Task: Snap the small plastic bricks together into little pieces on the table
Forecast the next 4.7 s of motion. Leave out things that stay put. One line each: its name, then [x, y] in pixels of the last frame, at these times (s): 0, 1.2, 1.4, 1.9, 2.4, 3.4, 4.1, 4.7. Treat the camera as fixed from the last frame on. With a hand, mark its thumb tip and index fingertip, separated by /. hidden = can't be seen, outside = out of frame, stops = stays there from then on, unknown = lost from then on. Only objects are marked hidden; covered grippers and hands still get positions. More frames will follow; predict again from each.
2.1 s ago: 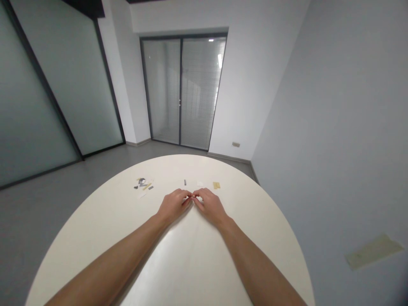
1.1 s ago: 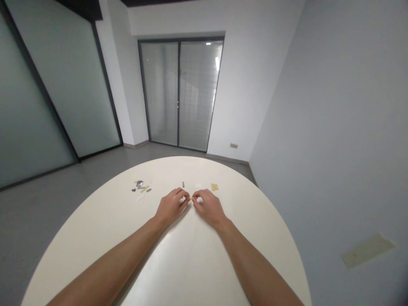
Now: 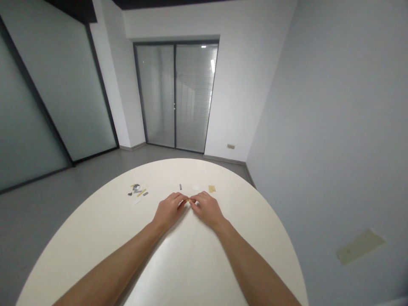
left hand: [184, 201]/[188, 201] [187, 197]/[187, 193] [188, 196]/[187, 192] [190, 199]/[190, 195] [191, 199]/[192, 199] [187, 196]/[187, 195] [185, 200]/[188, 200] [183, 200]/[186, 199]
right hand: [191, 202]/[189, 202] [190, 205]/[187, 200] [190, 206]/[187, 195] [188, 207]/[188, 193] [189, 207]/[188, 193] [193, 201]/[187, 196] [193, 200]/[188, 197] [194, 200]/[190, 198]

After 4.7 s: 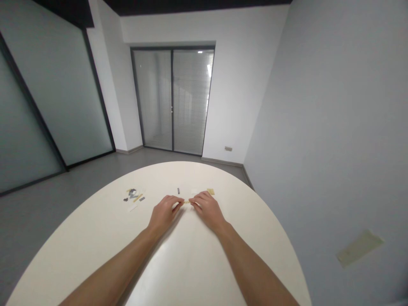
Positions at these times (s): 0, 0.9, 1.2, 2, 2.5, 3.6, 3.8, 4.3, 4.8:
left hand: [181, 204]/[184, 203] [180, 204]/[184, 202] [181, 205]/[184, 203] [180, 203]/[183, 201] [182, 204]/[185, 204] [182, 205]/[186, 204] [183, 206]/[186, 203] [182, 207]/[187, 200] [184, 208]/[187, 195]
right hand: [192, 203]/[188, 201] [191, 204]/[191, 203] [190, 204]/[190, 203] [191, 204]/[189, 203] [190, 206]/[186, 205] [193, 199]/[193, 197] [193, 200]/[192, 197] [190, 204]/[186, 195] [189, 205]/[184, 194]

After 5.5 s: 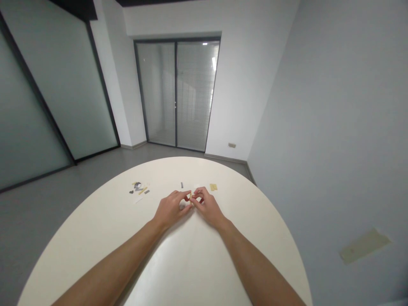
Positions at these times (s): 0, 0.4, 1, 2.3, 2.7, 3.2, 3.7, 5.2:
left hand: [190, 205]/[191, 194] [190, 205]/[192, 192] [189, 205]/[191, 192] [188, 200]/[185, 198] [186, 198]/[184, 197] stops

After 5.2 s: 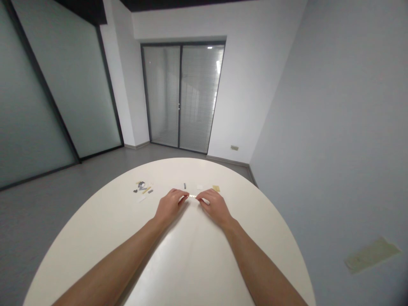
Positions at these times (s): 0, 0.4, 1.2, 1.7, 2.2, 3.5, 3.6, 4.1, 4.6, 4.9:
yellow brick strip: [193, 196] [213, 186] [215, 190] stops
white brick strip: [143, 199] [143, 199] [143, 199] [143, 199] [143, 199] hidden hidden [186, 194] [180, 193] [183, 195]
left hand: [186, 197]/[188, 196] [186, 202]/[189, 202] [186, 202]/[188, 202] [186, 202]/[189, 202] [186, 202]/[188, 202] [172, 194]/[164, 189] [173, 195]/[165, 189] [182, 203]/[188, 191] [174, 200]/[180, 190] [181, 200]/[184, 192]
right hand: [200, 200]/[196, 200] [216, 188]/[214, 187] [218, 190]/[216, 188] [217, 190]/[217, 190] [216, 190]/[216, 189] [202, 200]/[199, 200] stops

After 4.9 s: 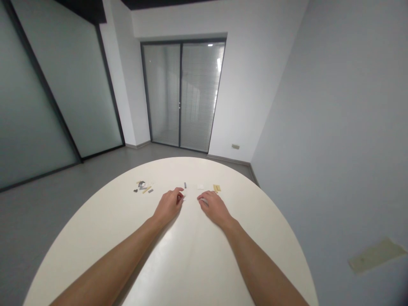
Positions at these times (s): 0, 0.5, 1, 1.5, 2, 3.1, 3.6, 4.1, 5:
white brick strip: [184, 195] [191, 200] [193, 198] stops
left hand: [182, 200]/[185, 192] [187, 203]/[193, 197] [187, 200]/[191, 198] [188, 201]/[190, 199] [189, 202]/[189, 200] [189, 203]/[192, 197] [189, 203]/[192, 197] stops

